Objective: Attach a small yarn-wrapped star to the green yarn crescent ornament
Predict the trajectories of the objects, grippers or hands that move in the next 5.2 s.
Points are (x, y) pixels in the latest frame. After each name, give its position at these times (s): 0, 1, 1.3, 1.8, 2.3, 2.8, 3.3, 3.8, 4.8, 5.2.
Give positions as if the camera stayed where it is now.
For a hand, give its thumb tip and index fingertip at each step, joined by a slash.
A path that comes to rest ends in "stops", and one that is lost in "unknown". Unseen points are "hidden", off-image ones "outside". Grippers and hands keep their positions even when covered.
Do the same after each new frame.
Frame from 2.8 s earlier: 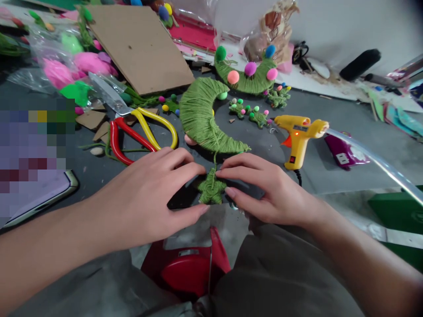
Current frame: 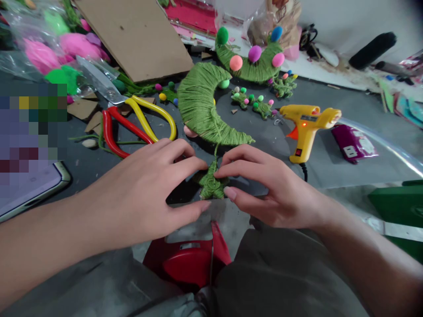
right hand: (229, 193)/(217, 183) (230, 203)/(218, 188) (231, 203)/(220, 189) (227, 204)/(218, 190) (231, 201)/(219, 185) (233, 199)/(218, 184) (234, 190)/(217, 171) (232, 186)/(215, 166) (232, 189)/(215, 170) (233, 197)/(214, 175)

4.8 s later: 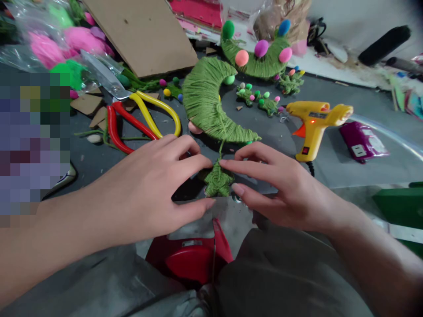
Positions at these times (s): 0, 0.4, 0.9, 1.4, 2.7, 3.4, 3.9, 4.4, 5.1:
small green yarn-wrapped star: (217, 180) (217, 181) (217, 181) (216, 182) (217, 180) (223, 176) (227, 170) (235, 172) (239, 170)
left hand: (211, 196)/(208, 174) (211, 196)/(208, 174) (209, 195)/(206, 174) (210, 194)/(203, 173) (218, 197)/(206, 169) (221, 192)/(211, 175) (232, 190)/(217, 167) (214, 162)/(201, 157) (208, 138)/(192, 112)
right hand: (238, 187)/(220, 167) (238, 194)/(219, 172) (239, 195)/(218, 173) (240, 199)/(219, 179) (253, 145)/(263, 171) (239, 164)/(247, 170) (234, 195)/(236, 166) (242, 189)/(245, 166) (246, 189)/(249, 169)

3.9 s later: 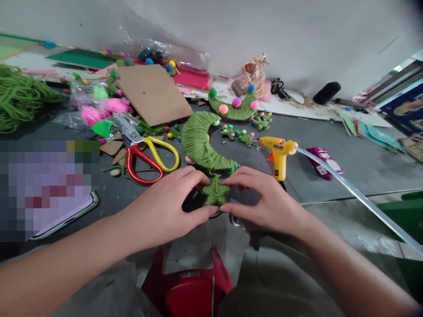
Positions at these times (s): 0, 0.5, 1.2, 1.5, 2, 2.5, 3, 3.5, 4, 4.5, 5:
green yarn-wrapped crescent with pom-poms: (198, 144) (198, 144) (201, 143) (207, 139) (206, 137) (205, 136) (201, 136) (202, 124) (215, 115) (246, 109) (243, 117)
small green yarn-wrapped star: (215, 192) (222, 193) (225, 192) (234, 182) (238, 176) (227, 190) (228, 192) (225, 185) (217, 178) (255, 187) (247, 180)
left hand: (219, 207)/(208, 190) (204, 186)/(195, 182) (201, 167)/(188, 149) (207, 159)/(197, 145) (206, 156)/(199, 147) (200, 152)/(193, 148) (183, 143)/(184, 138) (190, 130)/(188, 125) (194, 123)/(200, 109) (196, 144)/(198, 144) (221, 139)/(221, 127)
right hand: (220, 211)/(221, 188) (227, 207)/(229, 188) (230, 206)/(232, 190) (241, 185)/(239, 192) (246, 181)/(243, 186) (233, 204)/(232, 185) (225, 161)/(217, 147) (210, 161)/(211, 139) (215, 158)/(220, 135) (257, 151)/(232, 144) (254, 148)/(235, 146)

